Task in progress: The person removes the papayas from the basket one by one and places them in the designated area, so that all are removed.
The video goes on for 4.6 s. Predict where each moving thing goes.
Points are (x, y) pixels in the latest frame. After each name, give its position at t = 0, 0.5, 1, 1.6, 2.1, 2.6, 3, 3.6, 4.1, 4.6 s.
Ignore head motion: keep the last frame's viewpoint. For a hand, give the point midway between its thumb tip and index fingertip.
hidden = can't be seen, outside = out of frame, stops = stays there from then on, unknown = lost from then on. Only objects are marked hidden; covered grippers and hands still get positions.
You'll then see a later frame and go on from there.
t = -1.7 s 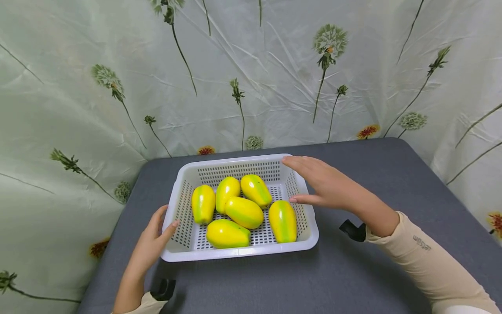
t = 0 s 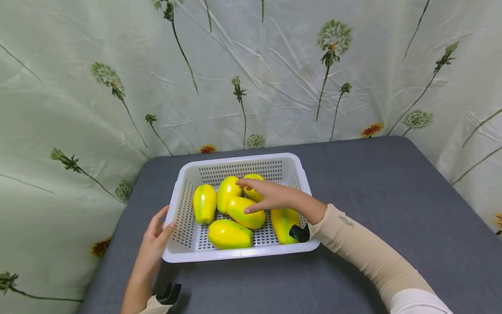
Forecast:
yellow-green papaya: (246, 213) (245, 212) (248, 213) (249, 193) (258, 176) (289, 161) (316, 162) (321, 178) stops
right hand: (237, 198) (238, 208) (241, 208) (244, 188) (257, 171) (290, 155) (317, 155) (321, 169) (323, 167) (324, 162)

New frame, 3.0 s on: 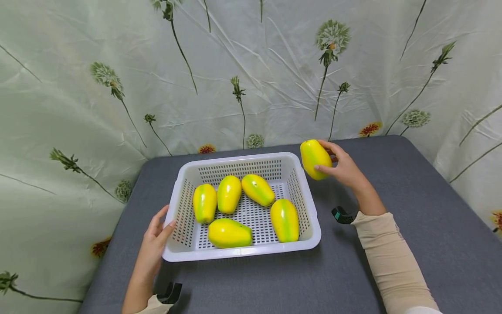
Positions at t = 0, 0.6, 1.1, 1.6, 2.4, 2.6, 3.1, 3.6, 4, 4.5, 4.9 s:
yellow-green papaya: (315, 160) (319, 175) (320, 174) (314, 172) stops
yellow-green papaya: (285, 221) (285, 221) (285, 221) (285, 221) (285, 221) (285, 221) (279, 221) (272, 221) (269, 220) (260, 216) (265, 203)
right hand: (316, 154) (320, 168) (322, 166) (323, 161) (283, 185) (273, 194) (265, 205) (264, 215) (263, 214) (260, 208) (271, 195)

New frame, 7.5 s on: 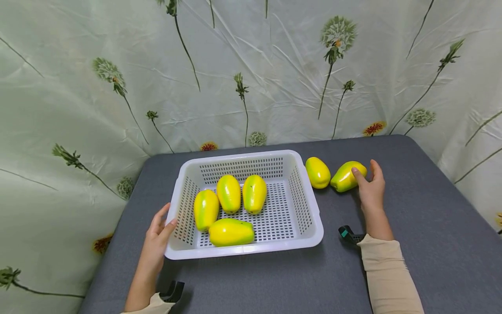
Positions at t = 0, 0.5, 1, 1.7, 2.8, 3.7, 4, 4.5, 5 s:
yellow-green papaya: (231, 232) (231, 232) (231, 232) (231, 232) (230, 232) (227, 208) (237, 188) (276, 157) (328, 145)
right hand: (365, 163) (359, 149) (301, 154) (232, 194) (229, 227) (231, 204) (242, 186) (286, 158) (339, 148)

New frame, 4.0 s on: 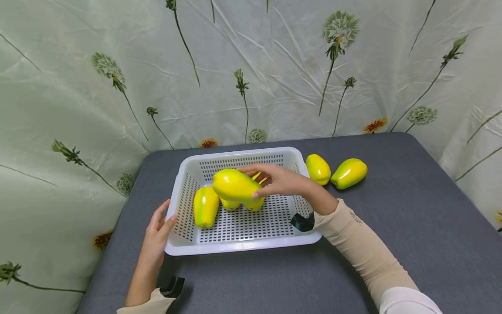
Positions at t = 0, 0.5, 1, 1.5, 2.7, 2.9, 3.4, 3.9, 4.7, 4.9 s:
yellow-green papaya: (237, 186) (276, 155) (329, 143) (374, 158) (375, 177) (376, 177) stops
right hand: (242, 184) (286, 156) (339, 145) (383, 159) (382, 173) (383, 172) (376, 157) (337, 134) (258, 145) (251, 152)

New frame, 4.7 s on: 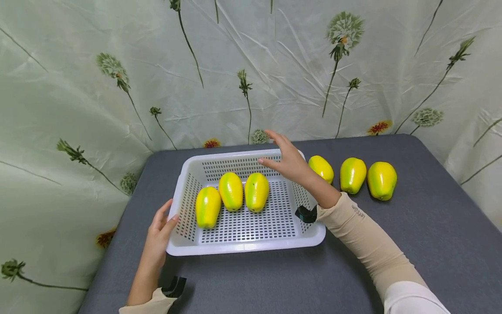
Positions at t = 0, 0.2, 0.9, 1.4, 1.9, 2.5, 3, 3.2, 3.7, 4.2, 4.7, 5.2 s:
yellow-green papaya: (256, 192) (256, 192) (256, 192) (256, 195) (256, 187) (258, 175) (269, 168) (276, 166) (310, 162) (340, 181) (336, 202) (332, 204)
right hand: (260, 146) (254, 153) (247, 183) (249, 188) (251, 181) (256, 169) (268, 162) (276, 160) (314, 157) (346, 177) (337, 199) (332, 201)

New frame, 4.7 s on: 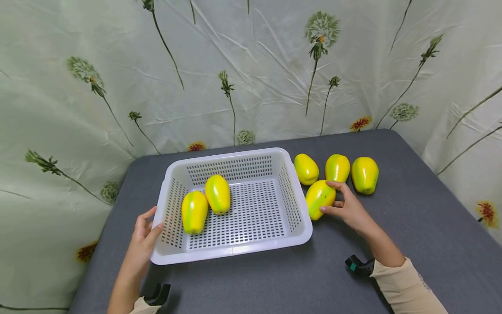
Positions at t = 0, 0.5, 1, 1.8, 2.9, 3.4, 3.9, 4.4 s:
right hand: (322, 196) (318, 198) (323, 189) (307, 147) (211, 174) (208, 189) (211, 190) (211, 185)

